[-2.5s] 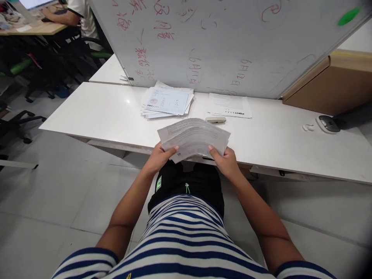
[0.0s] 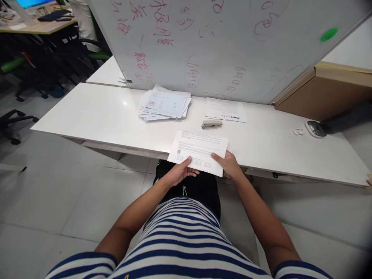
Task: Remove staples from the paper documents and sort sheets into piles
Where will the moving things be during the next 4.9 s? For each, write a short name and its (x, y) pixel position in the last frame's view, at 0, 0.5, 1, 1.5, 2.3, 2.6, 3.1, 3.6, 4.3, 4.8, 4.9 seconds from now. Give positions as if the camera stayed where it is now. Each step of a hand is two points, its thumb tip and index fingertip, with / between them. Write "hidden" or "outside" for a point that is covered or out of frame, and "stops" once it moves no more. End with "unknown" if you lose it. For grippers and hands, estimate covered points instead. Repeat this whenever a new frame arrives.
white printed paper set: (198, 152) (205, 159) (208, 158) (206, 156) (205, 155) stops
beige stapler: (212, 124) (206, 125) (197, 131) (197, 131) (196, 132) (196, 131) hidden hidden hidden hidden hidden
left hand: (191, 157)/(199, 160) (199, 162)/(203, 174) (202, 161)/(203, 175) (200, 161)/(203, 170) (200, 159)/(200, 169) (199, 159)/(200, 168) (200, 160)/(200, 170) (201, 160)/(200, 174) stops
right hand: (212, 153)/(211, 149) (209, 126)/(206, 122) (200, 133)/(199, 133) (200, 133)/(198, 133) (199, 133)/(197, 134) (199, 134)/(191, 129) (186, 119)/(187, 115) (182, 122)/(187, 116) (182, 123)/(185, 113) (182, 121)/(186, 112) (182, 120)/(187, 112)

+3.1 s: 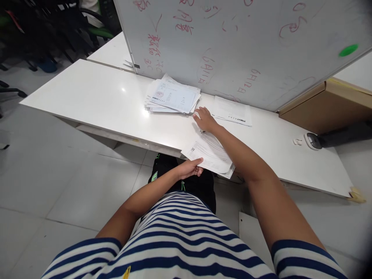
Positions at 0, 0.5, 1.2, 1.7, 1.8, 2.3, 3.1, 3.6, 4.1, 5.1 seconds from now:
white printed paper set: (209, 154) (208, 155) (205, 155) (209, 156) (210, 156) (210, 161) (234, 150) (243, 139) (230, 141) (235, 106)
left hand: (204, 158)/(203, 168) (205, 158)/(202, 172) (205, 158)/(203, 173) (205, 158)/(202, 173) (206, 158)/(202, 173) (201, 163)/(197, 178) (187, 164)/(189, 153) (196, 139)/(194, 137) (194, 140)/(192, 140) (183, 126)/(184, 131)
right hand: (193, 115)/(194, 111) (189, 118)/(193, 112) (189, 119)/(193, 108) (190, 117)/(194, 108) (190, 116)/(194, 108) (198, 106)/(199, 105) (230, 157)/(225, 156) (218, 145)/(214, 143) (221, 152)/(220, 148) (242, 121)/(242, 119)

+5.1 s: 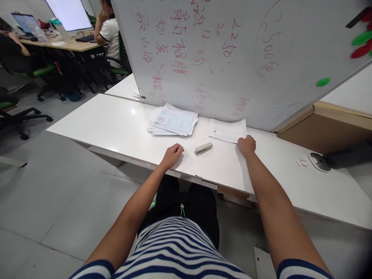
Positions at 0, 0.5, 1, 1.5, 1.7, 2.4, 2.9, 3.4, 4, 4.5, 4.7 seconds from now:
pale blue form with red stamp: (175, 120) (175, 120) (174, 121) (179, 121) (182, 120) (202, 116) (211, 145) (218, 160) (230, 160) (232, 166) (221, 167)
white printed sheet: hidden hidden hidden hidden hidden (165, 120) (165, 120) (165, 120) (165, 120) (180, 122) (192, 124)
left hand: (182, 148)/(183, 152) (182, 148)/(182, 152) (180, 147)/(182, 152) (180, 147)/(182, 152) (180, 147)/(181, 151) (179, 143)/(182, 146) (186, 152)/(187, 152) (191, 160)/(197, 164) (184, 133)/(182, 125) (179, 127)/(178, 125) (183, 132)/(183, 127)
right hand: (240, 142)/(240, 139) (202, 130)/(205, 128) (183, 131)/(190, 127) (193, 128)/(194, 132) (195, 126)/(196, 129) (211, 126)/(212, 132) (214, 168)/(217, 162) (228, 174)/(233, 158) (236, 176)/(237, 174) (239, 180)/(239, 178) (231, 179)/(231, 175)

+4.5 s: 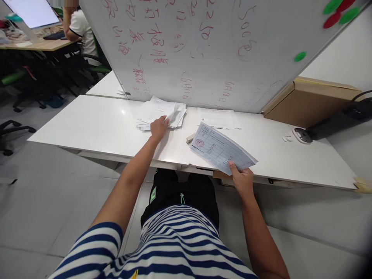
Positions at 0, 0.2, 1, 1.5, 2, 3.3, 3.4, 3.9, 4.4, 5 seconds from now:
pale blue form with red stamp: (223, 150) (212, 152) hidden hidden hidden hidden hidden hidden hidden hidden
white printed sheet: (167, 113) (176, 112) (196, 164) (194, 169) (188, 146) (209, 167) (206, 166) (208, 157) (217, 159) (217, 161)
left hand: (168, 120)/(167, 117) (170, 123)/(171, 119) (209, 192)/(206, 174) (170, 168)/(166, 160) (180, 147)/(178, 143) (182, 149)/(184, 150) (191, 133)/(191, 136) (195, 134)/(195, 129) unknown
right hand: (230, 162)/(231, 160) (223, 162)/(223, 159) (214, 166)/(208, 162) (213, 168)/(210, 163) (200, 151)/(202, 146) (223, 162)/(223, 159) (221, 163)/(222, 160) (221, 154)/(221, 152) (227, 155)/(227, 153) (228, 156)/(227, 153)

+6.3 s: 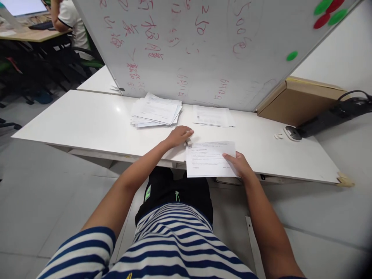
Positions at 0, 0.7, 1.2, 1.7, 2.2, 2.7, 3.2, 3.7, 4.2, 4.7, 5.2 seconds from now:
white printed sheet: (211, 159) (228, 158) (224, 146) (219, 131) (213, 117) stops
white printed sheet: (159, 109) (159, 109) (159, 109) (159, 109) (159, 109) (161, 109) (161, 112) (193, 161) (198, 155) (197, 150) hidden
pale blue form with red stamp: hidden hidden hidden hidden hidden hidden hidden (159, 110) (161, 109) (184, 126) (187, 150)
left hand: (193, 131)/(192, 133) (187, 137)/(188, 134) (190, 141)/(188, 134) (188, 141)/(186, 136) (188, 141)/(182, 123) (166, 124)/(165, 119) (169, 125)/(165, 130) (181, 148)/(187, 142) (168, 121)/(162, 115) (181, 141)/(177, 131) (194, 173)/(188, 158)
right hand: (223, 155)/(223, 153) (242, 157)/(244, 152) (238, 146)/(240, 144) unknown

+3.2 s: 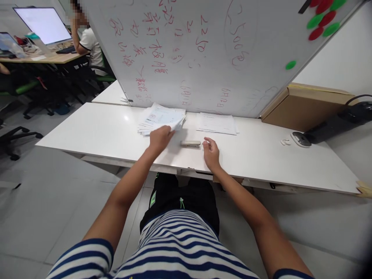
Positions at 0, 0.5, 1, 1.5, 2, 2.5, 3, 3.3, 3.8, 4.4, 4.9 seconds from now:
beige stapler: (191, 143) (191, 143) (191, 143) (191, 143) (191, 143) (191, 143) (191, 143) (191, 143) (191, 143) (197, 146) (198, 146)
white printed sheet: (166, 120) (197, 167) (202, 161) (200, 156) hidden hidden hidden hidden hidden hidden hidden
pale blue form with red stamp: hidden (164, 119) (166, 117) (187, 133) (191, 155) (195, 150) (190, 151) (192, 149) (223, 161) (219, 160) (218, 160)
left hand: (174, 132)/(170, 137) (185, 154)/(190, 148) (172, 128)/(167, 123) (185, 147)/(181, 138) (198, 179)/(192, 164) (179, 146)/(176, 138) (181, 152)/(178, 139) (181, 151)/(183, 148) (192, 136)/(193, 135) (201, 136)/(199, 130) (201, 138)/(201, 135)
right hand: (206, 140)/(204, 137) (206, 169)/(205, 165) (214, 166)/(212, 162) (207, 160)/(205, 157) (211, 157)/(198, 155) (208, 157)/(206, 154) (201, 156)/(200, 152) (200, 157)/(199, 155) (229, 168)/(231, 165) (227, 165)/(227, 162) (226, 165)/(226, 162)

